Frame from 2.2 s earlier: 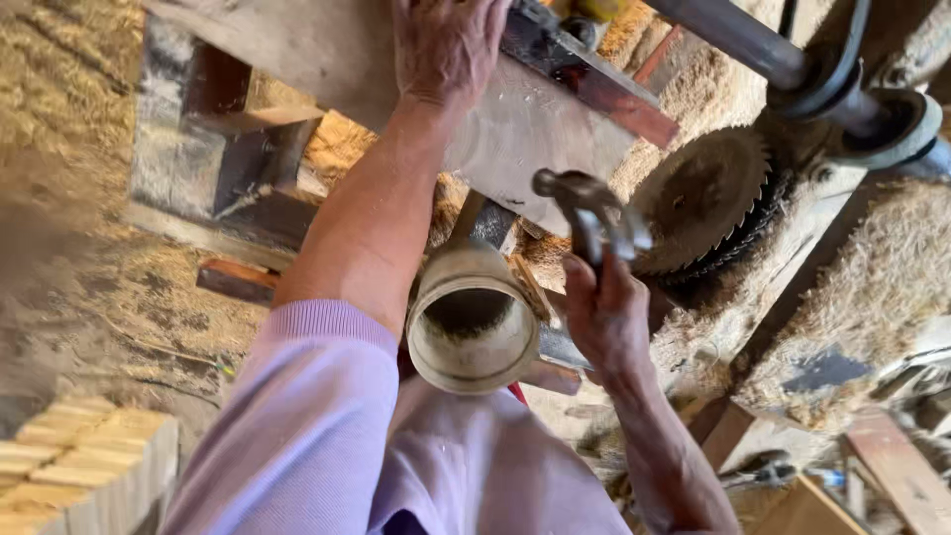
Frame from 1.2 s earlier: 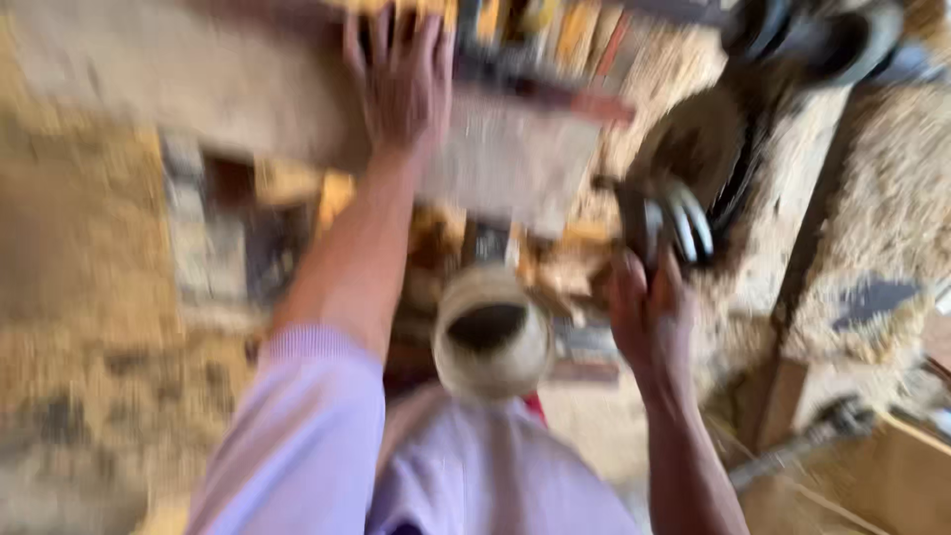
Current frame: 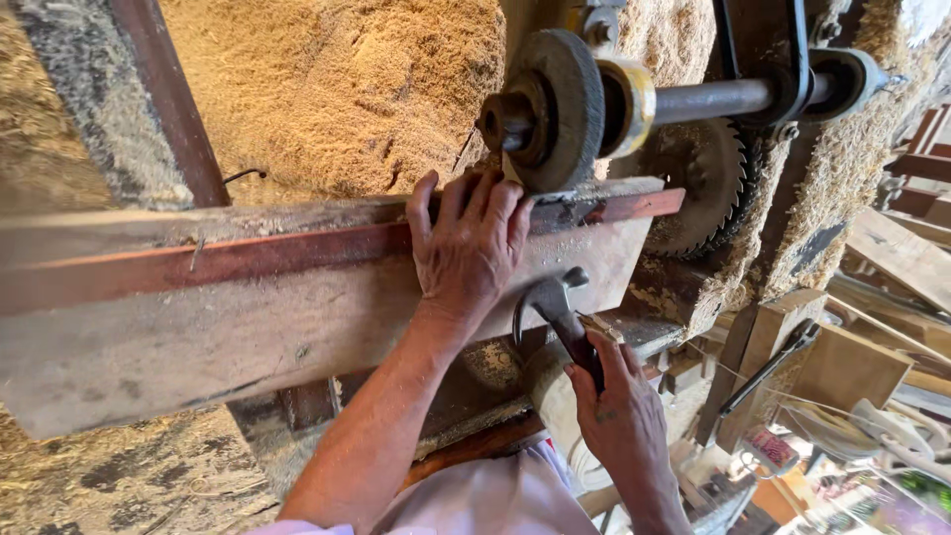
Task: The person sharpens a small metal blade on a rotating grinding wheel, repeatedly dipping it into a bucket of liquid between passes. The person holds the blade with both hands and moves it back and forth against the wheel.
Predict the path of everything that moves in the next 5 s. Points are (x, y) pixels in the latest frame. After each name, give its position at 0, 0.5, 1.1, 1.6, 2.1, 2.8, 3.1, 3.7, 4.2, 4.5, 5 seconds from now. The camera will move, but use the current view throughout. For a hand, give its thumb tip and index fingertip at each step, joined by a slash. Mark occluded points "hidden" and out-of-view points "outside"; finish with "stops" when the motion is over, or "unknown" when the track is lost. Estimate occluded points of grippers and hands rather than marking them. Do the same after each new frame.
claw hammer: (565, 324) (571, 318) (576, 322) (579, 323) (582, 323) (571, 332) (516, 378) (474, 400) (459, 419) (423, 387) (396, 408)
left hand: (529, 198)/(511, 189) (531, 205)/(509, 184) (531, 204)/(507, 185) (533, 197)/(509, 200) (540, 203)/(506, 174) (323, 353)/(298, 318) outside outside outside outside outside
right hand: (575, 367)/(594, 335) (586, 360)/(602, 330) (592, 361)/(606, 326) (597, 364)/(611, 326) (599, 361)/(611, 329) (594, 375)/(602, 346) (533, 422)/(530, 407) (476, 444)/(481, 421) (461, 465)/(464, 431) (433, 431)/(433, 403) (430, 458)/(417, 406)

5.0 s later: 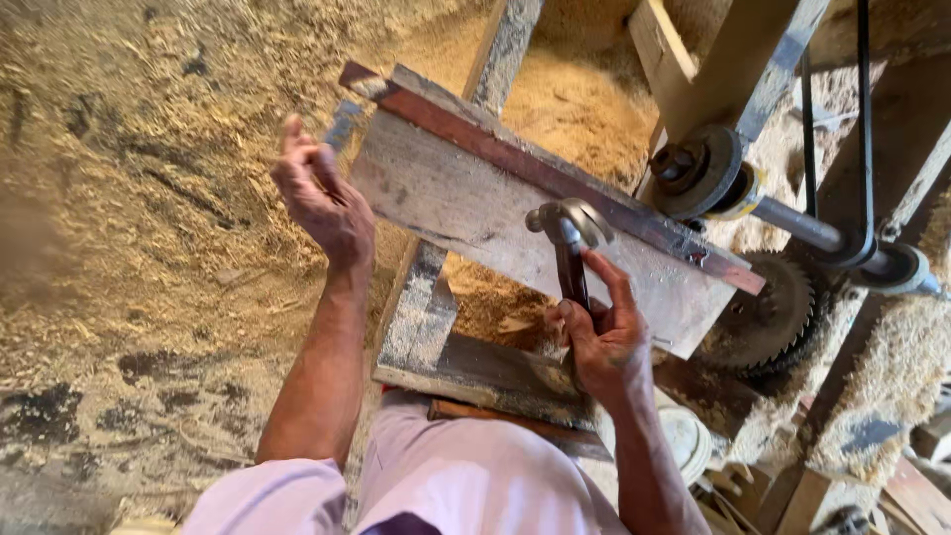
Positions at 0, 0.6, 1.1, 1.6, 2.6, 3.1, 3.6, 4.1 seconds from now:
claw hammer: (571, 256) (582, 277) (787, 410) (727, 344) (746, 287) (553, 152) (560, 184) (746, 477)
small metal blade: (342, 126) (416, 195) (416, 195) (416, 195) (416, 195) (416, 195) (416, 195) (446, 192)
left hand: (322, 154)/(330, 158) (509, 167)/(486, 119) (486, 126)/(485, 114) (486, 129)/(486, 123) (527, 160)/(476, 102) (526, 165)/(465, 96) (525, 167)/(463, 95) (433, 200)/(420, 173)
right hand: (572, 304)/(583, 261) (567, 360)/(575, 329) (783, 440)/(783, 409) (727, 364)/(723, 347) (702, 325)/(732, 296) (544, 193)/(561, 167) (550, 225)/(565, 202) (712, 487)/(705, 492)

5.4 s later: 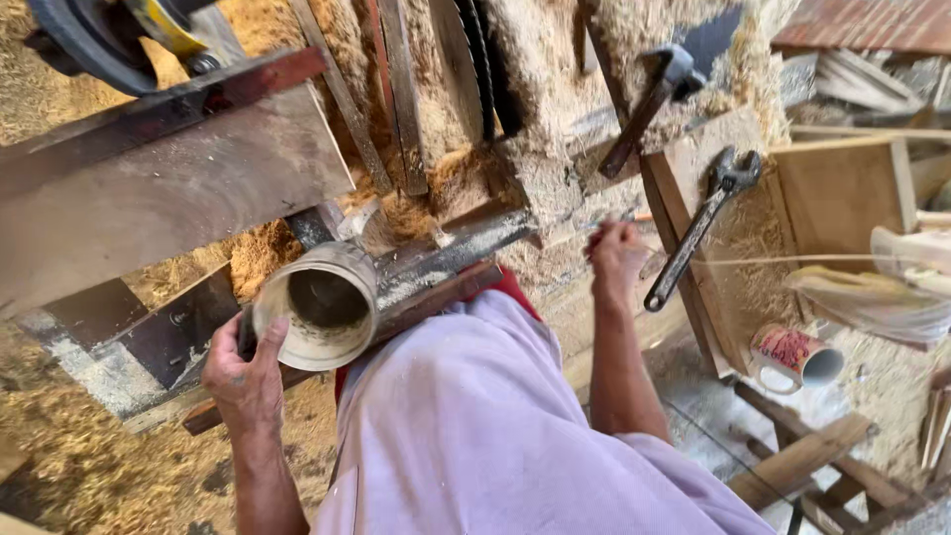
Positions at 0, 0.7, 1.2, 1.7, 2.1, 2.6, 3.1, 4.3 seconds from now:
white plastic bucket: (318, 308) (312, 309) (314, 308) (313, 309) (319, 306) (321, 305) (84, 378) outside
small metal blade: (247, 333) hidden hidden hidden hidden hidden hidden (43, 320)
left hand: (278, 319)/(256, 314) (266, 304)/(258, 304) (266, 306)/(258, 305) (264, 307)/(252, 303) (271, 303)/(260, 298) (261, 307)/(266, 301) (21, 415)/(48, 403) (66, 314)/(34, 306)
right hand: (613, 212)/(599, 222) (569, 219)/(561, 239) (576, 132)/(590, 141) (572, 145)/(582, 156) (574, 143)/(586, 148) (477, 205)/(479, 201) (515, 219)/(519, 212) (162, 286)/(137, 275)

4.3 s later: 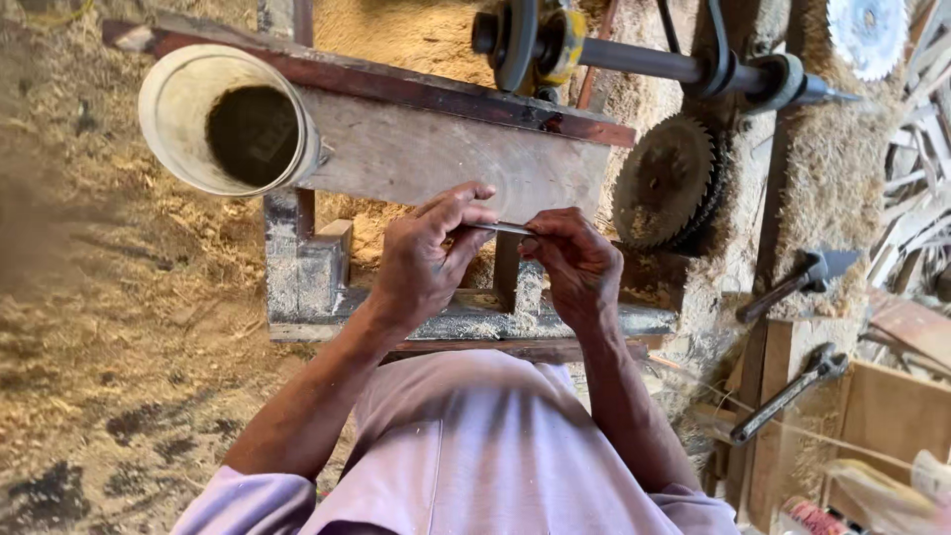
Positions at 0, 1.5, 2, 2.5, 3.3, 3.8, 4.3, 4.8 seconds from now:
small metal blade: (508, 227) (527, 107) (526, 104) (504, 99) (497, 98) (516, 104) (537, 109) (515, 139)
left hand: (488, 227)/(485, 211) (504, 97)/(500, 104) (504, 98)/(497, 105) (484, 93)/(475, 100) (474, 91)/(470, 101) (494, 97)/(488, 107) (516, 102)/(510, 108) (487, 137)/(481, 135)
right hand: (529, 242)/(532, 226) (552, 104)/(554, 96) (553, 107)/(554, 101) (525, 101)/(529, 93) (521, 93)/(523, 99) (541, 104)/(541, 106) (563, 112)/(563, 113) (540, 141)/(552, 137)

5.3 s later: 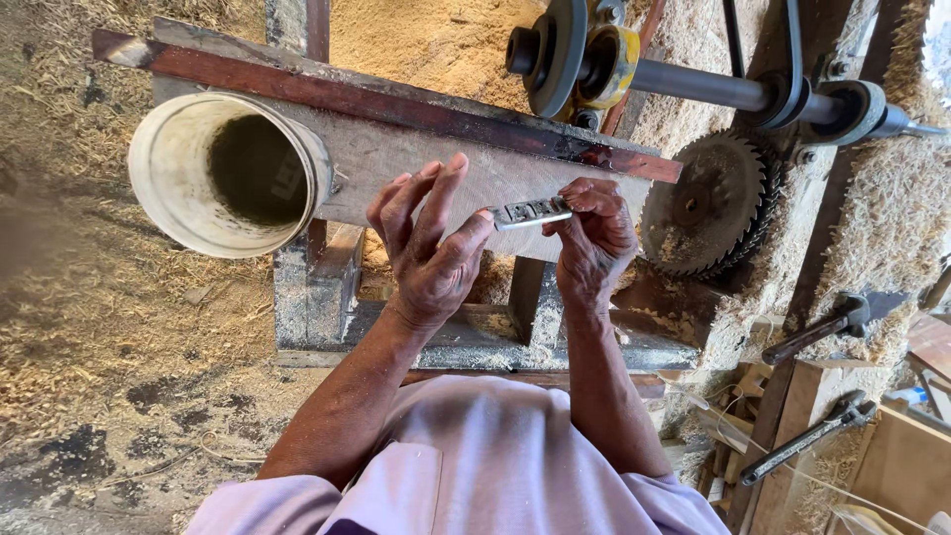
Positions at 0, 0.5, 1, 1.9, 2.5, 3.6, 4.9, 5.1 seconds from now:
claw hammer: (822, 328) (822, 328) (822, 328) (817, 326) (766, 200) (676, 117) (717, 116) (831, 188)
small metal blade: (530, 214) (493, 240) (434, 292) (458, 160) (455, 153) stops
left hand: (496, 216)/(486, 219) (451, 254)/(435, 260) (417, 291)/(403, 269) (451, 161)/(445, 134) (449, 164)/(445, 136) (458, 173)/(450, 137) (452, 170)/(447, 142) (457, 168)/(437, 135)
right hand: (560, 207)/(572, 202) (528, 227)/(537, 220) (463, 321)/(467, 308) (808, 317)/(828, 331) (772, 223)/(770, 199) (725, 106)/(713, 90) (719, 135)/(712, 122) (832, 198)/(816, 201)

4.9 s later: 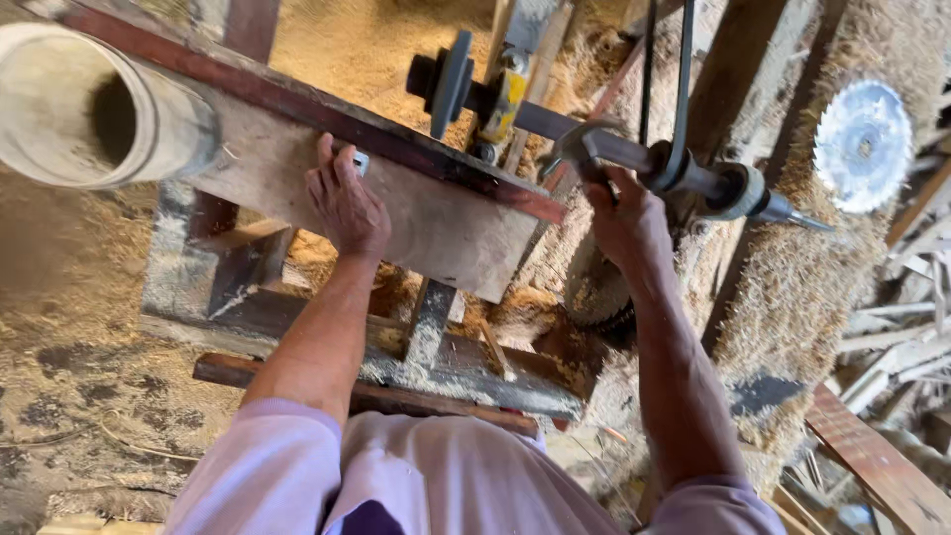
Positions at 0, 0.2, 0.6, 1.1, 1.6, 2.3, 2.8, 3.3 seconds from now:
claw hammer: (594, 166) (700, 255) (759, 403) (729, 403) stops
small metal blade: (360, 163) (357, 157) (353, 172) (415, 243) (430, 169) (460, 154) (442, 148) (417, 137)
left hand: (350, 173)/(346, 145) (355, 171)/(335, 136) (355, 158)/(350, 149) (388, 236)/(377, 221) (397, 161)/(394, 157) (438, 146)/(430, 152) (423, 140)/(411, 142) (397, 131)/(385, 135)
right hand: (592, 183)/(594, 173) (696, 263)/(689, 266) (762, 401)/(760, 400) (461, 290)/(467, 277) (454, 189)/(457, 186) (489, 165)/(491, 168) (469, 155)/(469, 162) (442, 141)/(444, 148)

